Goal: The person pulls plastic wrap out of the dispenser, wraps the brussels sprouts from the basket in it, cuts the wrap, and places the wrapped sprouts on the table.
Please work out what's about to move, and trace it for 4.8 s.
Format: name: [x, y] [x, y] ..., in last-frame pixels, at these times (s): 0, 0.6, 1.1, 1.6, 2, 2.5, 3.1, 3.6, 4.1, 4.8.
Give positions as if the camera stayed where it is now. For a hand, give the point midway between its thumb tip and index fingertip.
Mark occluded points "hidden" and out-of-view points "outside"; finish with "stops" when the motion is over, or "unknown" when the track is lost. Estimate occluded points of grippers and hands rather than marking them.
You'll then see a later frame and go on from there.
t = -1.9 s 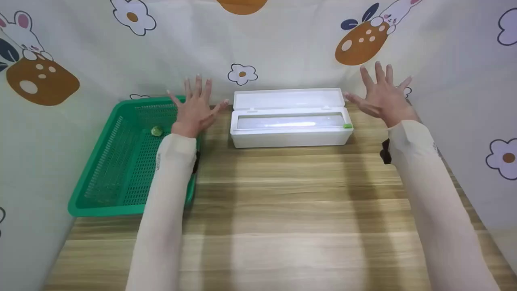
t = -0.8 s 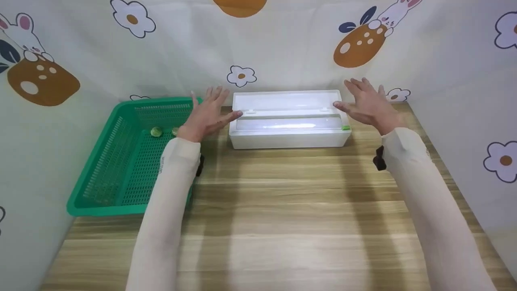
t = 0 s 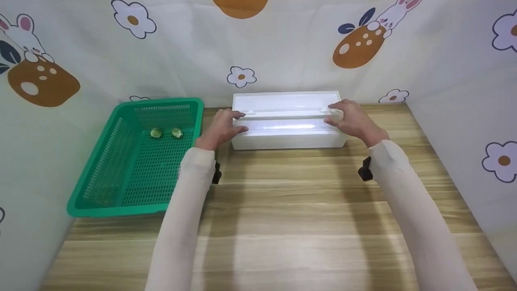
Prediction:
clear plastic wrap sheet: [288, 126] [286, 126] [285, 125] [285, 122] [285, 118] [285, 113] [286, 107] [287, 100] [286, 94] [286, 87]
left hand: [243, 125] [242, 126] [240, 122] [236, 116] [235, 110] [233, 101] [232, 91] [230, 81] [227, 72] [225, 59]
right hand: [324, 117] [323, 121] [325, 125] [326, 116] [327, 110] [329, 101] [331, 90] [334, 79] [336, 67] [341, 51]

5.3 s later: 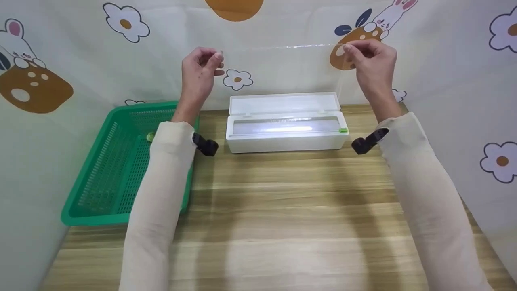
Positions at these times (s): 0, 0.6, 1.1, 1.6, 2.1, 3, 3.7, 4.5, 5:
clear plastic wrap sheet: [284, 86] [286, 88] [288, 98] [289, 124] [292, 155] [289, 172] stops
left hand: [219, 55] [217, 62] [215, 81] [217, 117] [233, 180] [241, 216] [238, 218] [239, 218] [226, 188]
right hand: [344, 47] [350, 56] [357, 76] [359, 117] [356, 165] [342, 209] [333, 213] [337, 195] [337, 195]

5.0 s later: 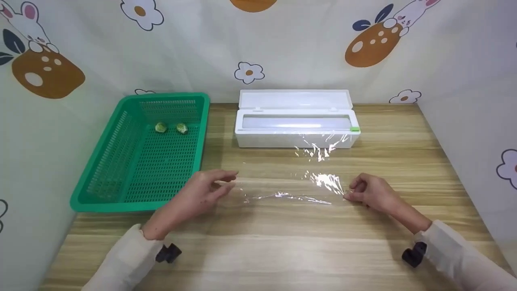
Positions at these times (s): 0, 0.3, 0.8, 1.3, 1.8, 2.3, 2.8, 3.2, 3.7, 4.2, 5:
brussels sprout: [182, 129] [182, 129] [182, 129] [182, 129] [182, 129] [182, 129] [182, 129] [184, 129] [184, 129] [182, 115] [170, 89]
left hand: [233, 182] [217, 156] [191, 122] [174, 100] [165, 96] [164, 106] [169, 119] [174, 123] [175, 130] [177, 118] [164, 89]

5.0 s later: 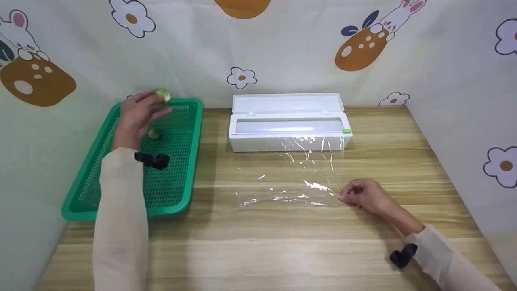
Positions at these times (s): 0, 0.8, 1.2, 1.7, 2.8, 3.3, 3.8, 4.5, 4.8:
brussels sprout: [162, 95] [200, 91] [223, 100] [252, 120] [292, 174] [293, 185] [294, 188] stops
left hand: [157, 96] [194, 91] [217, 100] [245, 120] [287, 174] [289, 186] [289, 189] [284, 189] [269, 193]

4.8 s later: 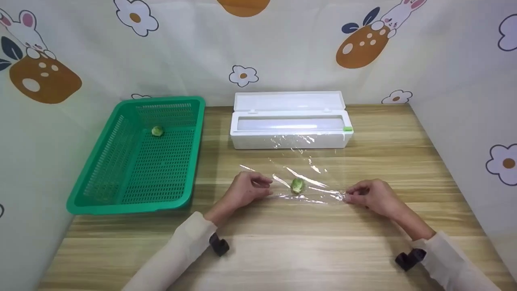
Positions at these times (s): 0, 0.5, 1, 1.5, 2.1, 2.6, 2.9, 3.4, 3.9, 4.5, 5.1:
brussels sprout: [298, 186] [298, 186] [298, 186] [298, 186] [297, 183] [296, 183] [296, 184] [295, 184] [296, 178] stops
left hand: [269, 189] [255, 196] [248, 200] [247, 197] [246, 188] [246, 187] [247, 185] [248, 191] [247, 182] [245, 179] [243, 171]
right hand: [343, 198] [340, 199] [334, 206] [335, 199] [335, 193] [334, 192] [333, 192] [329, 201] [329, 188] [329, 180] [331, 173]

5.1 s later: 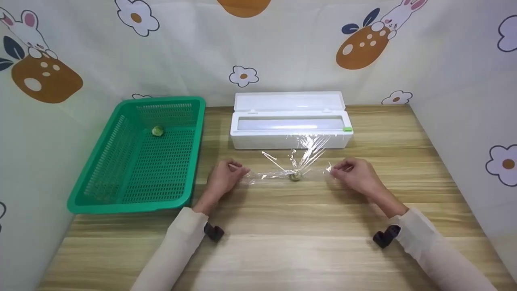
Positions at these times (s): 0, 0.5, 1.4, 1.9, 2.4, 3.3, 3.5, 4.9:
clear plastic wrap sheet: [292, 160] [292, 161] [292, 159] [293, 157] [292, 156] [293, 154] [293, 154] [306, 159]
brussels sprout: [295, 175] [294, 176] [295, 171] [294, 167] [294, 163] [294, 158] stops
left hand: [243, 171] [278, 181] [287, 175] [288, 171] [287, 167] [288, 159] [287, 158] [293, 141]
right hand: [330, 173] [308, 181] [296, 176] [294, 171] [293, 167] [294, 163] [294, 162] [329, 132]

